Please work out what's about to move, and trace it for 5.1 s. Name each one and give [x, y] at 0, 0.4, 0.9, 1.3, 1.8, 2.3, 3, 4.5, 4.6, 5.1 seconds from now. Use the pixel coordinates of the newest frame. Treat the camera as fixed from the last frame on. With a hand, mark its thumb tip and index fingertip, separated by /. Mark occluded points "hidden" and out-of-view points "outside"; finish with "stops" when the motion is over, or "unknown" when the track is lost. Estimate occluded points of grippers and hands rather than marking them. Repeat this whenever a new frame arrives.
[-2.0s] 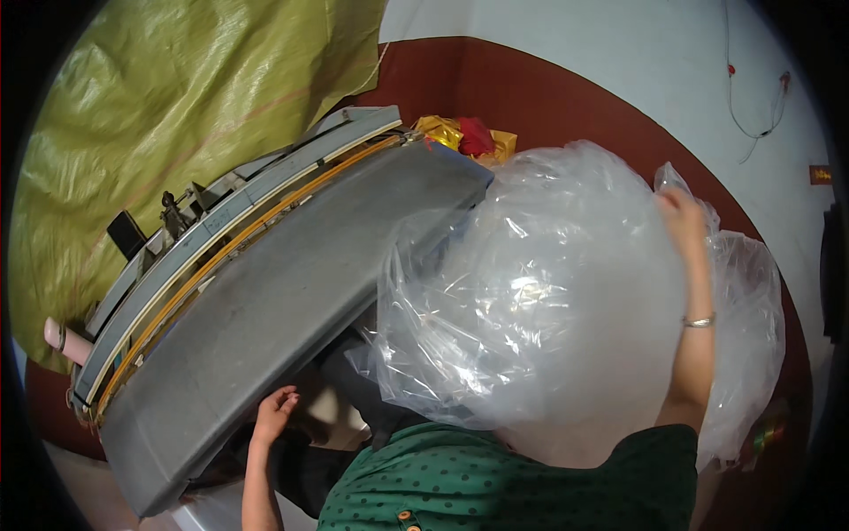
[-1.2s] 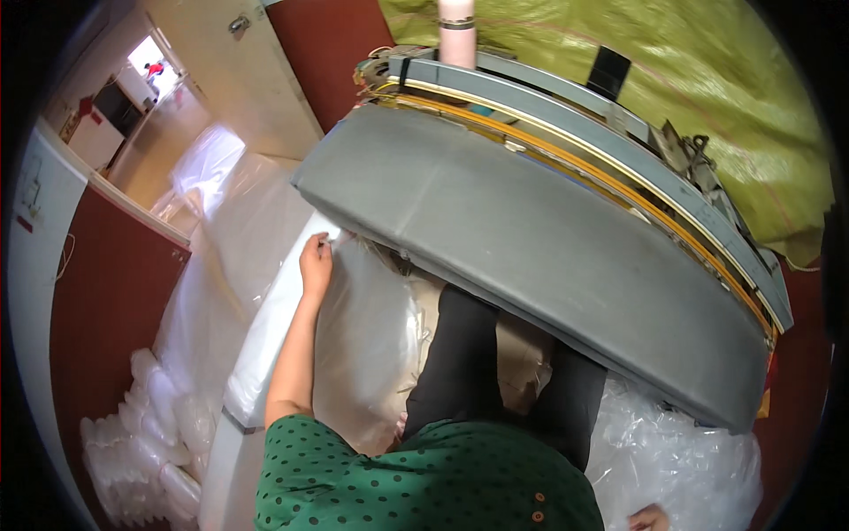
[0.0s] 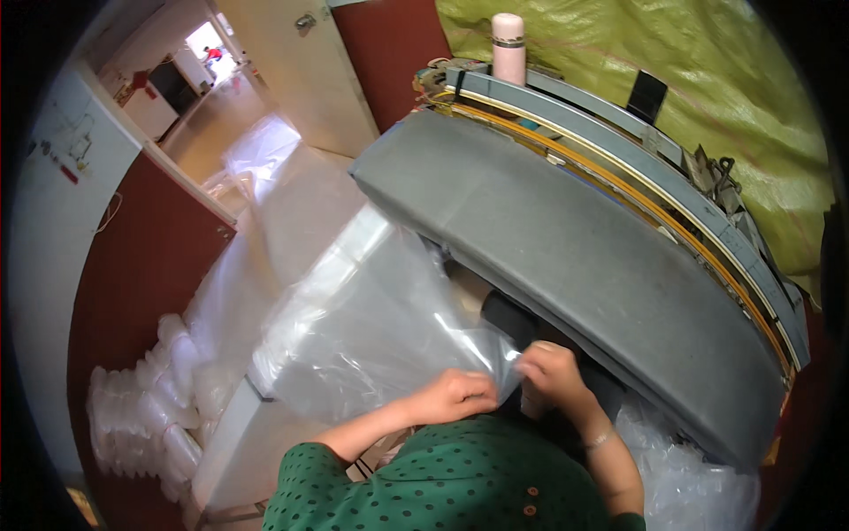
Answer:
clear plastic sheet: [385, 332] [393, 335] [442, 300] [495, 348] [594, 317] [637, 345] [628, 322] [541, 266] stops
left hand: [495, 400]/[496, 394] [564, 393]/[559, 383] [639, 385]/[629, 368] [434, 281]/[439, 279] [463, 159]/[450, 143] [406, 143]/[403, 130] [381, 138]/[372, 128] [270, 409]/[245, 408] [271, 410]/[245, 408] [240, 437]/[238, 438]
right hand: [522, 368]/[527, 364] [593, 407]/[603, 406] [701, 438]/[705, 435] unknown

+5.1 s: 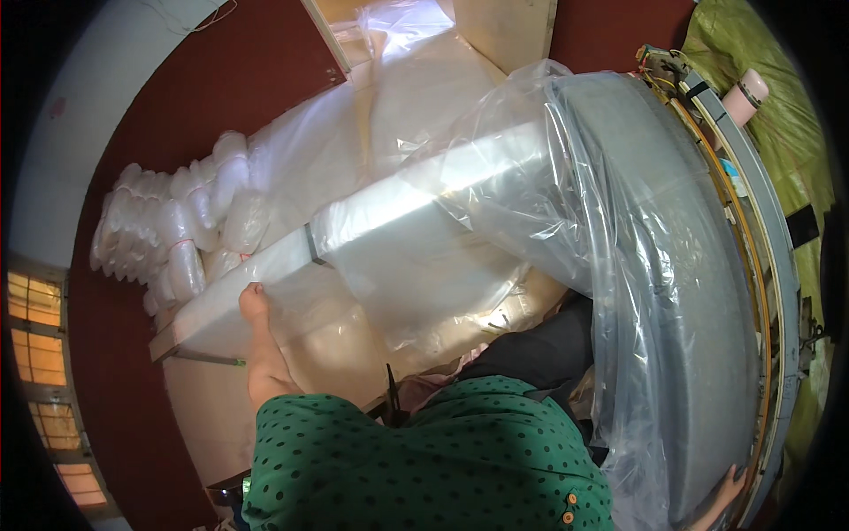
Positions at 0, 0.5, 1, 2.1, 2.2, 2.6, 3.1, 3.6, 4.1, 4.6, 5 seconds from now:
clear plastic sheet: [637, 279] [640, 278] [632, 222] [632, 222] [632, 222] [632, 222] [666, 430] [668, 434] [657, 417] [607, 362] [592, 321]
clear plastic sheet: [265, 299] [268, 270] [393, 273] [704, 361] [710, 428] [670, 452] [678, 459] [681, 461] [676, 450] [656, 398] [653, 343]
left hand: [259, 287]/[256, 287] [308, 158]/[318, 164] [649, 289]/[648, 279] [825, 262]/[817, 256] [797, 275]/[788, 274] [719, 316]/[714, 313] [720, 311]/[716, 308] [716, 308]/[711, 304] [717, 310]/[714, 306] [559, 209]/[559, 207] [654, 95]/[653, 92]
right hand: [737, 465]/[747, 467] [754, 375]/[763, 358] [639, 307]/[639, 312] unknown

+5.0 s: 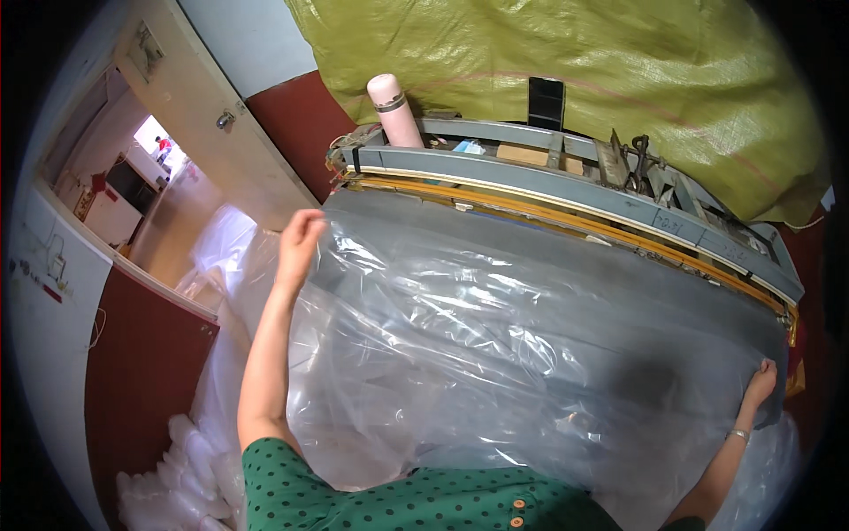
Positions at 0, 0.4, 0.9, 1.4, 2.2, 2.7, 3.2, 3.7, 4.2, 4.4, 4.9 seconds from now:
clear plastic sheet: [497, 358] [506, 362] [527, 373] [568, 354] [563, 352] [544, 345] [526, 366] [587, 373] [562, 399] [542, 381] [549, 379]
clear plastic sheet: [491, 365] [499, 366] [529, 380] [600, 360] [600, 342] [564, 340] [527, 375] [595, 381] [569, 409] [553, 392] [551, 386]
left hand: [321, 223]/[321, 219] [371, 225]/[366, 226] [414, 233]/[408, 230] [366, 181]/[369, 187] [369, 185]/[365, 186] [382, 191]/[383, 191] [329, 259]/[312, 222] [546, 315]/[542, 304] [410, 385]/[413, 385] [333, 272]/[335, 275] [428, 225]/[426, 220]
right hand: [768, 362]/[770, 362] [774, 369]/[776, 370] [791, 411]/[793, 410] [791, 343]/[791, 345] [777, 315]/[780, 315] [782, 284]/[786, 282] [462, 252]/[473, 250] [693, 295]/[696, 300] [782, 399]/[781, 406] [780, 401]/[779, 406] [791, 440]/[790, 439]

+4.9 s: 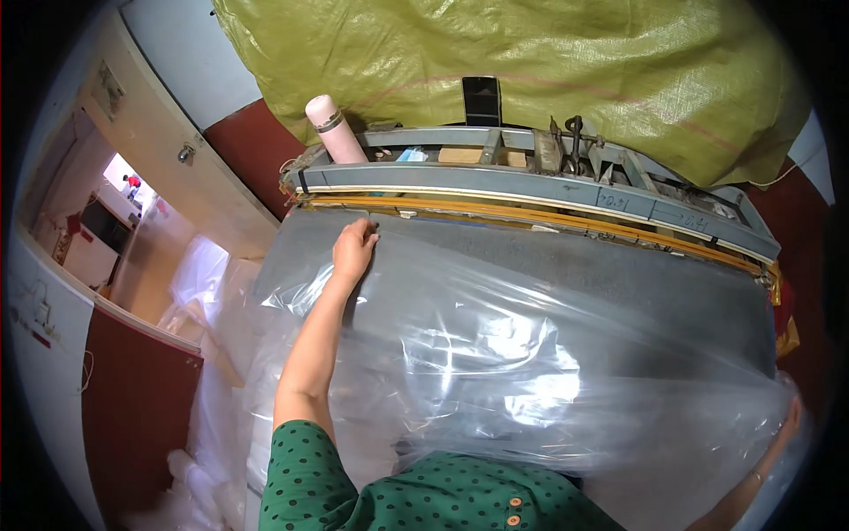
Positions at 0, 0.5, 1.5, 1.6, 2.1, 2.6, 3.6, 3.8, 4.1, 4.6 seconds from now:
clear plastic sheet: [517, 372] [540, 349] [542, 328] [541, 327] [498, 339] [503, 359] [533, 381] [536, 380] [539, 380] [561, 360]
clear plastic sheet: [517, 378] [539, 355] [540, 334] [538, 332] [498, 339] [503, 359] [533, 388] [536, 387] [538, 387] [559, 367]
left hand: [375, 236]/[372, 231] [309, 205]/[313, 208] [303, 208]/[302, 208] [308, 207]/[307, 206] [284, 226]/[281, 224] [353, 285]/[354, 281] [457, 339]/[452, 294] [461, 294]/[450, 275] [439, 257]/[430, 247] [398, 214]/[399, 218]
right hand: [792, 394]/[790, 393] [788, 324]/[787, 322] [759, 277]/[761, 278] [762, 274]/[765, 274] [435, 209]/[443, 187] [537, 263]/[544, 261] [770, 377]/[771, 385] [771, 381]/[771, 389] [776, 384]/[776, 391] [787, 332]/[784, 331]

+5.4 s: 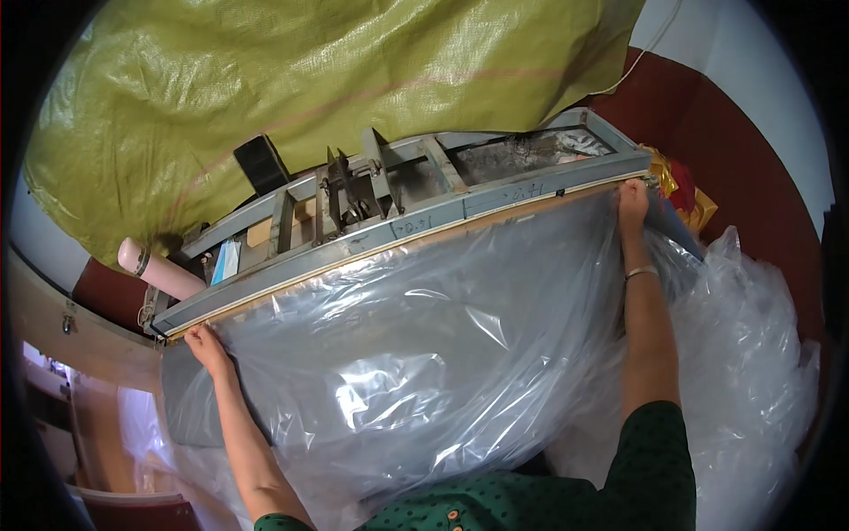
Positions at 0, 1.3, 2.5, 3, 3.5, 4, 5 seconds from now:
clear plastic sheet: [438, 365] [451, 459] [397, 416] [349, 418] [439, 401] [417, 418] [430, 426]
clear plastic sheet: [438, 372] [451, 459] [400, 422] [349, 418] [439, 401] [417, 418] [430, 426]
left hand: [199, 324]/[200, 326] [301, 386]/[297, 389] [318, 530]/[324, 515] [69, 434]/[61, 414] [262, 437]/[245, 409] [238, 460]/[235, 434] [301, 437]/[276, 403]
right hand: [621, 181]/[624, 182] [461, 321]/[453, 291] [661, 220]/[656, 217] [674, 230]/[674, 234] [709, 256]/[710, 255] [679, 224]/[681, 225] [676, 225]/[676, 225]

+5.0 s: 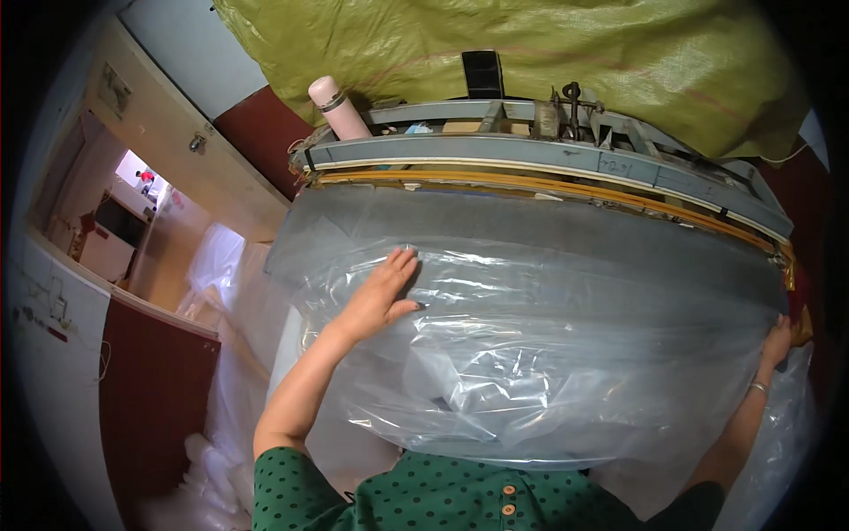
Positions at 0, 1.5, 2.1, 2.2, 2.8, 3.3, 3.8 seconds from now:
clear plastic sheet: [524, 365] [562, 318] [563, 303] [562, 299] [531, 317] [531, 350] [575, 337]
clear plastic sheet: [524, 365] [562, 318] [563, 303] [562, 299] [531, 317] [531, 350] [575, 337]
left hand: [414, 308]/[410, 267] [371, 182]/[373, 192] [364, 178]/[361, 181] [356, 179]/[353, 179] [334, 211]/[331, 207] [270, 243]/[264, 242] [386, 330]/[372, 293]
right hand: [782, 318]/[782, 319] [771, 275]/[768, 280] [762, 249]/[764, 253] [763, 250]/[765, 253] [646, 180]/[654, 167] [636, 242]/[643, 247] [760, 333]/[763, 343]

